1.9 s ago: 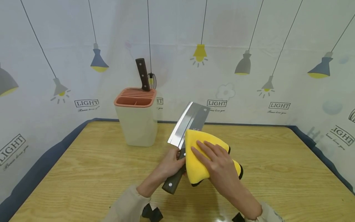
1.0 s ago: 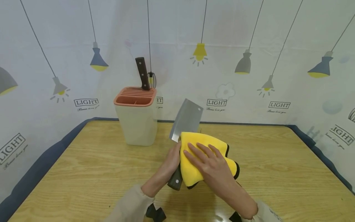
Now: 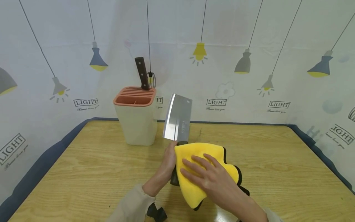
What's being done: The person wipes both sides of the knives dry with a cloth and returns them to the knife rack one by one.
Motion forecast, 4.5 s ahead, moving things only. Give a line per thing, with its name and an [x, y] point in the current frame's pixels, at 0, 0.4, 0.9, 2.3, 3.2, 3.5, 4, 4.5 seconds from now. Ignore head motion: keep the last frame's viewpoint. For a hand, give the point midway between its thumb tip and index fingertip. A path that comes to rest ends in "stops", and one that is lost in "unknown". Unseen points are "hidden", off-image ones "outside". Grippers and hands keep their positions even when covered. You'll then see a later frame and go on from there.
steel cleaver with dark handle: [178, 128] [177, 127] [177, 125] [181, 128] [174, 127] [172, 126] stops
yellow cloth with black trim: [203, 170] [203, 173] [203, 176] [203, 159] [200, 166] [200, 173] [202, 180] [200, 178]
right hand: [191, 172] [190, 174] [192, 179] [192, 158] [187, 166] [187, 175] [186, 181] [189, 179]

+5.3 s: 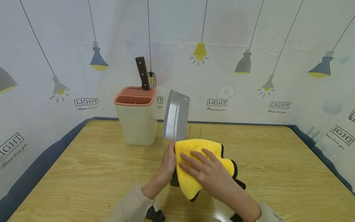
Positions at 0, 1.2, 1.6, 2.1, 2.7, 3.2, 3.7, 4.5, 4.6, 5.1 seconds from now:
yellow cloth with black trim: [200, 165] [204, 155] [202, 158] [199, 166] [199, 176] [199, 176] [199, 170] [201, 161] [201, 160] [202, 157]
right hand: [189, 166] [192, 155] [191, 158] [189, 165] [186, 177] [186, 177] [187, 170] [189, 160] [189, 159] [190, 155]

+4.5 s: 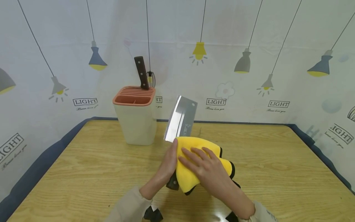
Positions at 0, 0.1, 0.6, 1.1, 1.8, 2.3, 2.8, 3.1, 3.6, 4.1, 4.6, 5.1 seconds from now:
steel cleaver with dark handle: [180, 130] [180, 130] [180, 130] [180, 130] [177, 131] [177, 131] [173, 131] [172, 131] [174, 132] [179, 133] [185, 135] [188, 135]
yellow cloth with black trim: [200, 161] [200, 160] [201, 157] [201, 157] [200, 162] [200, 168] [198, 176] [198, 180] [199, 183] [200, 180] [205, 168] [211, 158]
left hand: [181, 141] [182, 141] [183, 142] [183, 142] [183, 143] [181, 144] [176, 143] [176, 141] [181, 143] [180, 145] [185, 149] [188, 163]
right hand: [188, 159] [189, 158] [189, 155] [190, 155] [188, 160] [188, 166] [184, 175] [185, 180] [184, 184] [186, 180] [193, 168] [199, 158]

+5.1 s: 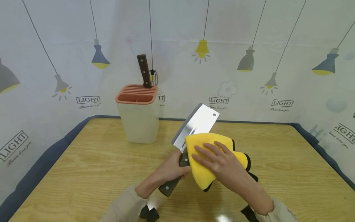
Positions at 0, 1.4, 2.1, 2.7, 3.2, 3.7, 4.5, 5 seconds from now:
steel cleaver with dark handle: [190, 134] [190, 146] [189, 146] [190, 147] [185, 150] [182, 152] [187, 155] [187, 155]
yellow cloth with black trim: [214, 157] [224, 137] [232, 132] [223, 136] [212, 144] [207, 147] [214, 137] [223, 134]
left hand: [190, 162] [189, 168] [185, 170] [188, 169] [188, 169] [187, 170] [187, 174] [185, 176]
right hand: [201, 157] [212, 138] [220, 132] [210, 136] [200, 146] [195, 149] [202, 140] [214, 133]

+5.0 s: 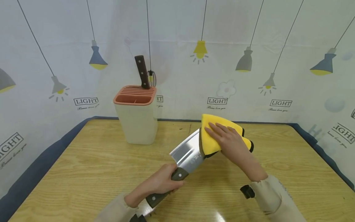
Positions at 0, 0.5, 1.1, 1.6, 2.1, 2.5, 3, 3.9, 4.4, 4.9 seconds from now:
steel cleaver with dark handle: [186, 156] [180, 153] [178, 150] [177, 149] [178, 147] [181, 147] [188, 147] [186, 146] [181, 136] [163, 116]
yellow cloth with black trim: [222, 134] [230, 138] [226, 157] [225, 162] stops
left hand: [184, 178] [176, 175] [174, 172] [174, 171] [176, 169] [180, 169] [186, 172] [192, 142] [187, 128] [170, 100]
right hand: [213, 134] [220, 137] [216, 153] [216, 163] [207, 152] [190, 150] [178, 154] [186, 140] [180, 132] [176, 123]

